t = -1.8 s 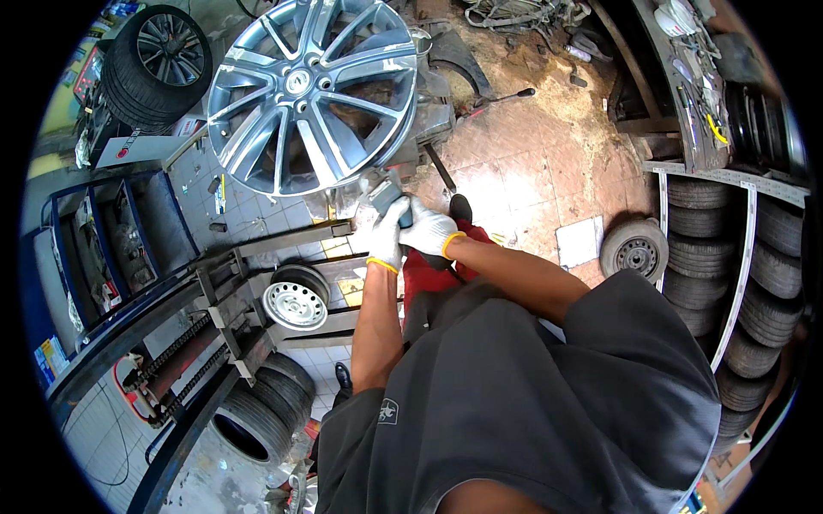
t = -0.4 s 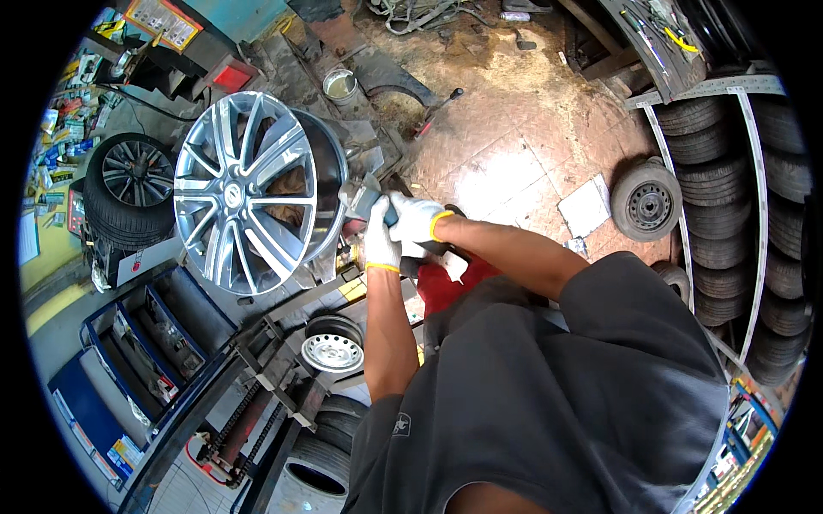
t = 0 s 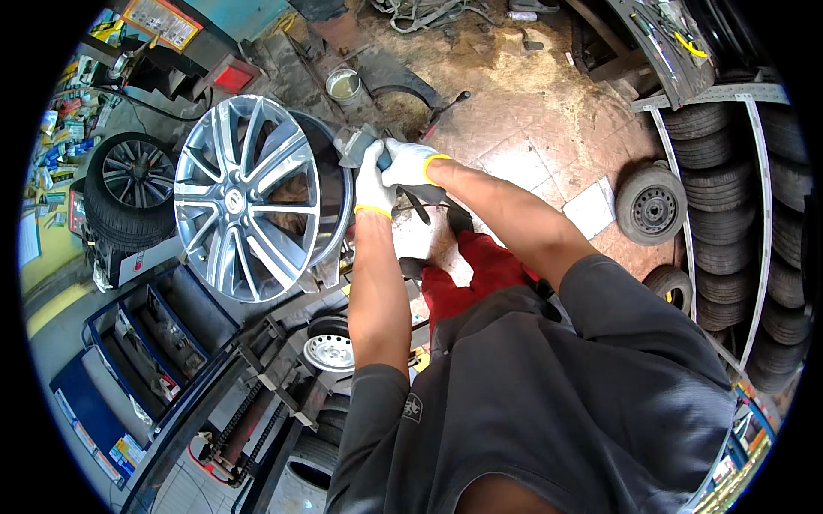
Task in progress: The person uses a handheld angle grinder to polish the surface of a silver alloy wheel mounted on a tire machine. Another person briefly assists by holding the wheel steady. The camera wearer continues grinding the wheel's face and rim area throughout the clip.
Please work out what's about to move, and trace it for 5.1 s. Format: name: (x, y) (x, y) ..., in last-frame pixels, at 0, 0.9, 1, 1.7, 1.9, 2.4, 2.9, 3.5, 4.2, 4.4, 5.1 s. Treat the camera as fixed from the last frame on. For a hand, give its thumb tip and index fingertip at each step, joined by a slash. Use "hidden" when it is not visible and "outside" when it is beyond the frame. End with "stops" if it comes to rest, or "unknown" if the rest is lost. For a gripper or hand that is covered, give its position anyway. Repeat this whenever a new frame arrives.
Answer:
angle grinder: (373, 157) (352, 304) (354, 314) (339, 331) (335, 327) (338, 312) (343, 298) (351, 282) (344, 279) (364, 268) (386, 197)
silver alloy wheel: (244, 200) (244, 200) (244, 200) (253, 180) (252, 178) (251, 185) (245, 200) stops
left hand: (378, 146)/(386, 143) (353, 298)/(356, 285) (358, 313)/(351, 305) (341, 329)/(334, 321) (339, 325)/(331, 318) (343, 309)/(336, 303) (347, 294)/(340, 285) (357, 281)/(354, 270) (348, 274)/(351, 263) (369, 264)/(369, 253) (392, 192)/(403, 185)
right hand: (385, 183)/(387, 153) (355, 302)/(347, 272) (294, 248)/(287, 217) (317, 173)/(294, 141) (319, 174)/(297, 145) (314, 206)/(307, 180) (356, 293)/(355, 263) (360, 308)/(356, 257) (350, 303)/(351, 266) (371, 292)/(375, 260) (396, 223)/(399, 188)

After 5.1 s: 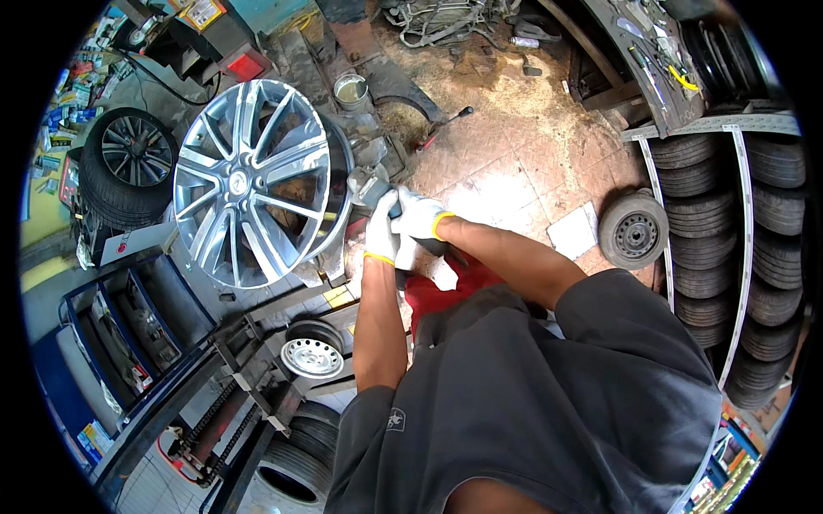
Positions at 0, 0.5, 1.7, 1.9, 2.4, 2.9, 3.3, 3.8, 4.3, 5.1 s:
angle grinder: (383, 200) (378, 164) (336, 317) (324, 328) (308, 335) (321, 328) (335, 317) (332, 326) (339, 324) (343, 308)
silver alloy wheel: (248, 184) (248, 184) (248, 184) (248, 184) (267, 153) (269, 147) (264, 158) (254, 170) stops
left hand: (390, 196)/(400, 191) (384, 159)/(394, 156) (330, 334)/(334, 316) (332, 329)/(326, 318) (328, 338)/(316, 329) (338, 333)/(322, 319) (354, 320)/(340, 311) (307, 187)/(292, 175) (300, 131)/(285, 122) (363, 306)/(349, 294)
right hand: (391, 226)/(396, 193) (387, 190)/(392, 161) (345, 339)/(331, 305) (344, 348)/(324, 312) (306, 165)/(312, 132) (315, 156)/(324, 137) (312, 161)/(315, 142) (302, 179)/(314, 172) (297, 188)/(307, 186) (300, 192)/(305, 183)

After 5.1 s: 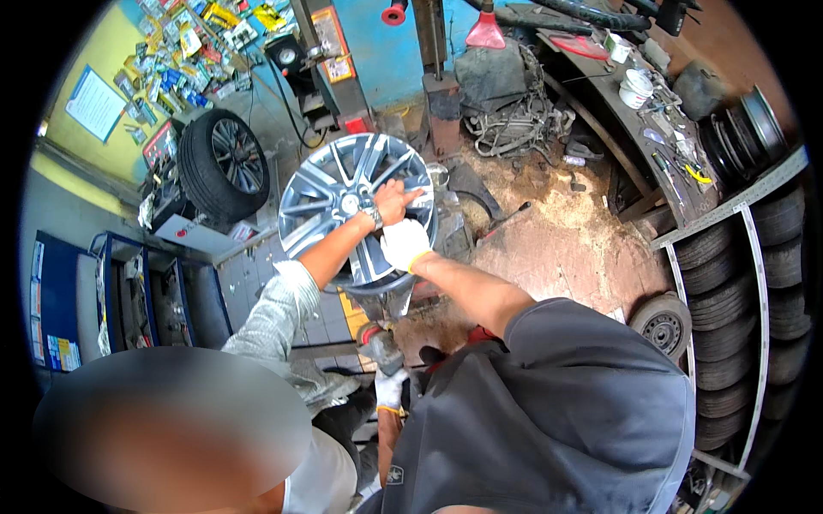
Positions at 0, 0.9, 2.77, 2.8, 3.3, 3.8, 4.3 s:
angle grinder: (388, 359) (406, 360) (405, 364) (405, 363) (403, 358) stops
left hand: (409, 360)/(397, 348) (423, 369)/(411, 357) (425, 372)/(410, 361) (425, 372)/(410, 361) (423, 367)/(411, 355) stops
right hand: (385, 242)/(390, 237) (397, 295)/(381, 274) (346, 202)/(331, 190) (346, 191)/(333, 179) (441, 234)/(442, 229) (342, 184)/(328, 159) (445, 226)/(429, 216)

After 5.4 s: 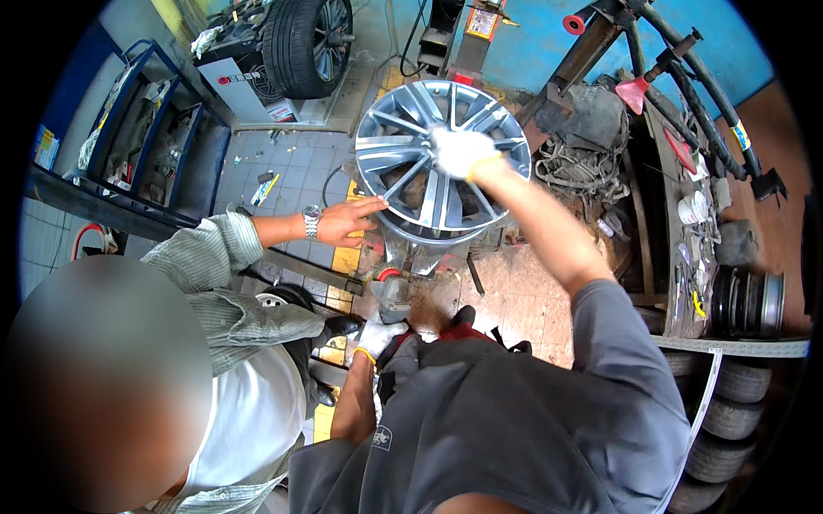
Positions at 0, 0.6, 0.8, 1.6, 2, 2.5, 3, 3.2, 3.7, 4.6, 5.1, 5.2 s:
angle grinder: (392, 308) (397, 306) (395, 306) (399, 315) (421, 310) (504, 272) (534, 266) (543, 263) (551, 269) (564, 267) (506, 261) (484, 267)
left hand: (404, 329)/(399, 312) (406, 324)/(401, 309) (404, 323)/(399, 310) (406, 329)/(401, 315) (423, 331)/(421, 309) (517, 299)/(512, 269) (535, 277)/(524, 247) (527, 261)/(527, 228) (549, 247)/(568, 213) (531, 248)/(514, 233) (511, 309)/(481, 269) (497, 313)/(464, 273)
right hand: (436, 151)/(437, 145) (452, 237)/(443, 221) (437, 243)/(430, 219) (483, 321)/(481, 319) (480, 313)/(478, 309) (497, 317)/(496, 288) (536, 278)/(524, 254) (554, 270)/(528, 253) (559, 271)/(534, 261) (570, 276)/(548, 266) (500, 287)/(491, 263) (478, 295)/(469, 270)

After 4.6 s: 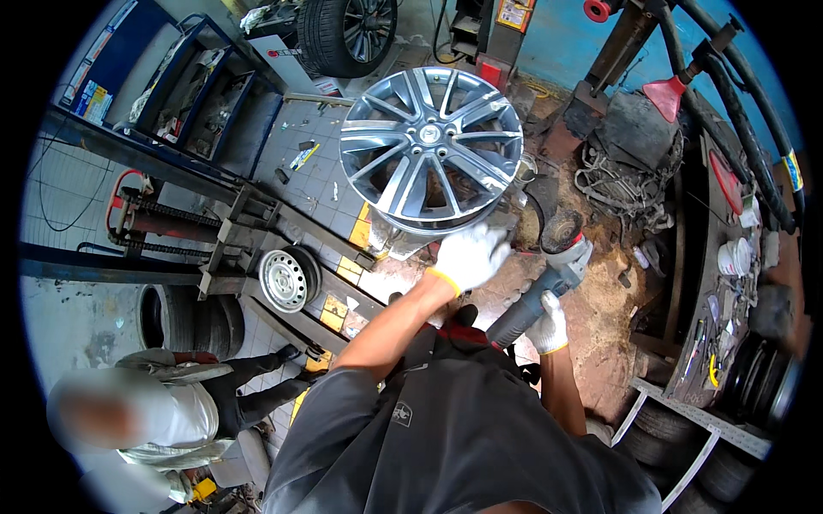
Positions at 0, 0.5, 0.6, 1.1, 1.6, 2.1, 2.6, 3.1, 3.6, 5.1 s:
angle grinder: (545, 285) (473, 262) (448, 264) (401, 262) (357, 235) (354, 241) (411, 231) (494, 265) (527, 251) (584, 220)
left hand: (509, 254)/(498, 235) (465, 315)/(448, 265) (449, 315)/(428, 265) (402, 306)/(394, 278) (293, 243)/(281, 205) (290, 244)/(276, 210) (369, 245)/(371, 213) (414, 223)/(418, 195) (506, 310)/(495, 263) (592, 279)/(573, 269)
right hand: (547, 297)/(530, 280) (457, 289)/(459, 262) (432, 291)/(434, 264) (393, 291)/(392, 265) (360, 238)/(348, 230) (353, 244)/(347, 236) (407, 240)/(406, 222) (487, 263)/(492, 248) (532, 251)/(520, 249) (587, 205)/(586, 210)

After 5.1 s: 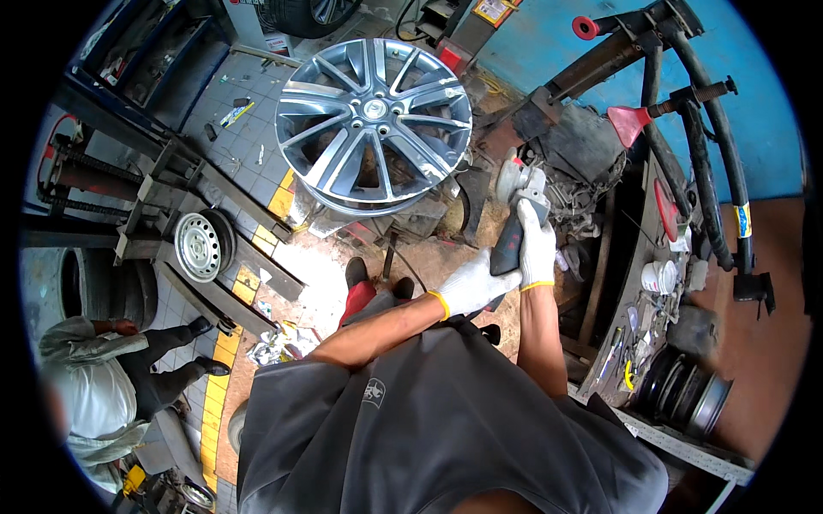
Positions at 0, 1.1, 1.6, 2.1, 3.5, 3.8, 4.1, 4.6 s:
angle grinder: (518, 222) (458, 239) (462, 241) (458, 238) (513, 254) (503, 236) (504, 230) (502, 221)
left hand: (520, 282)/(501, 269) (462, 243)/(470, 239) (464, 245)/(476, 241) (462, 241)/(470, 238) (431, 244)/(412, 200) (410, 234)/(402, 196) (420, 227)/(412, 190) (416, 215)/(413, 180)
right hand: (524, 208)/(520, 212) (451, 254)/(473, 237) (455, 260)/(479, 240) (452, 256)/(476, 243) (500, 245)/(510, 239) (498, 238)/(509, 226) (496, 225)/(505, 208) (492, 217)/(502, 199)

